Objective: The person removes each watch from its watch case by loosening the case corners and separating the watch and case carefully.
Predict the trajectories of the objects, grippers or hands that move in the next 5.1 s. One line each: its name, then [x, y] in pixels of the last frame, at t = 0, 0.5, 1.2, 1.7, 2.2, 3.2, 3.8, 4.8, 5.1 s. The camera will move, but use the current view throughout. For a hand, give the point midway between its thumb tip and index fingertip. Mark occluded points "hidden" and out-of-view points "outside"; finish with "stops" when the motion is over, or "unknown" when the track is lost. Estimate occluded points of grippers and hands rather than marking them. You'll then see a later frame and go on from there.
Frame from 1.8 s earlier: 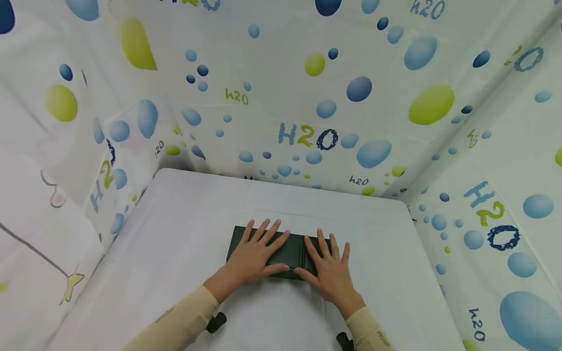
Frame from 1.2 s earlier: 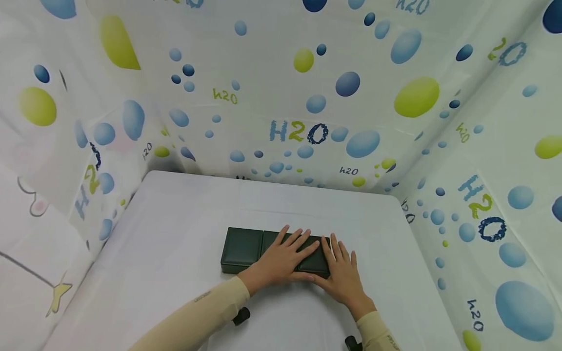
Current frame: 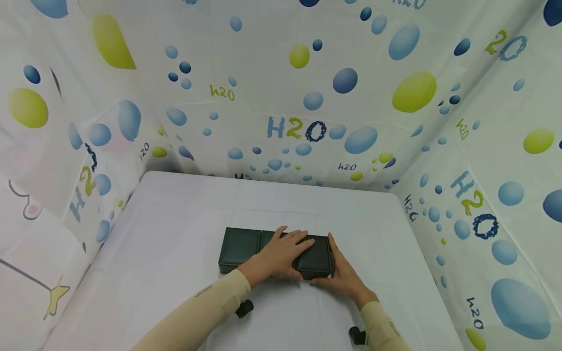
left hand: [303, 259] [303, 257] [303, 249] [303, 246] [300, 240] [303, 220] [308, 218] [308, 255] [303, 257]

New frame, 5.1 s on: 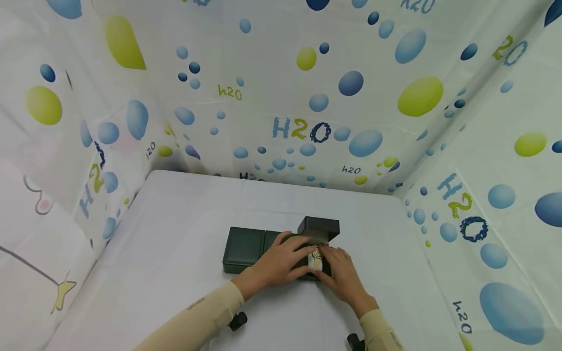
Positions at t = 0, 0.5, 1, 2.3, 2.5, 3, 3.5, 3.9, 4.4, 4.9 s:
gold wristwatch: [316, 255] [318, 258] [319, 257] [316, 252] [315, 252] [323, 261] [322, 261] [322, 263] stops

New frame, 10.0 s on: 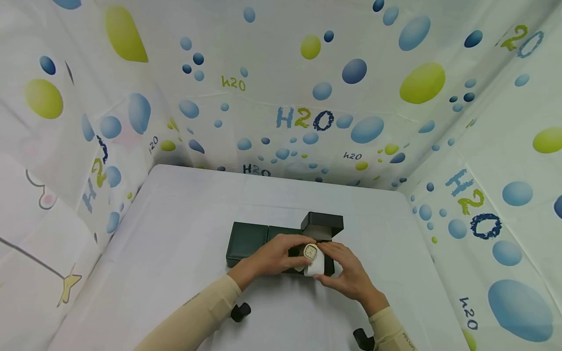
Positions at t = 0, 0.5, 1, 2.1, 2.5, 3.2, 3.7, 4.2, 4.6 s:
gold wristwatch: [310, 253] [309, 247] [306, 245] [297, 270] [292, 288] [288, 296] [284, 304] stops
left hand: [307, 253] [306, 248] [304, 246] [295, 271] [291, 288] [286, 296] [282, 304] [280, 312] [281, 310]

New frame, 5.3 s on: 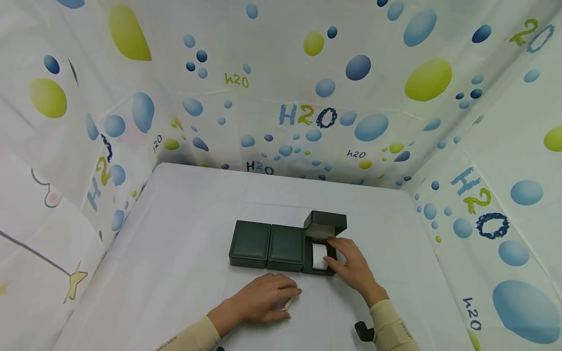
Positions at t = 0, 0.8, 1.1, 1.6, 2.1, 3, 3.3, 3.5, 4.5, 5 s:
left hand: [289, 303] [306, 245] [307, 234] [313, 220] [315, 215] [312, 227] [312, 233] [311, 238] [309, 259] [296, 255]
right hand: [320, 250] [344, 226] [341, 223] [338, 219] [336, 218] [336, 230] [335, 237] [335, 244] [325, 259] [300, 250]

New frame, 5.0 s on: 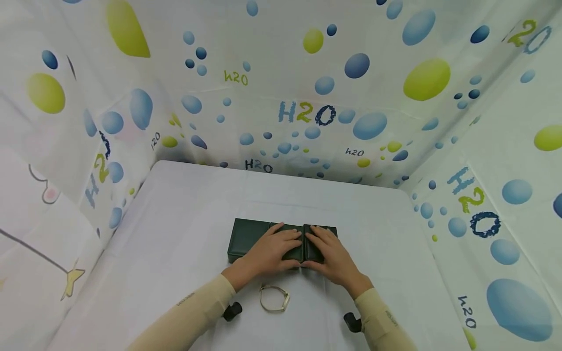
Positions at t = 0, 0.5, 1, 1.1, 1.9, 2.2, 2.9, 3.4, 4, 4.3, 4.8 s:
black watch box: [320, 247] [329, 249] [375, 250] [385, 250] [403, 251] stops
left hand: [294, 253] [281, 248] [276, 247] stops
right hand: [299, 248] [307, 248] [356, 247] [365, 246] [380, 246] [358, 242] [291, 251] [287, 248] stops

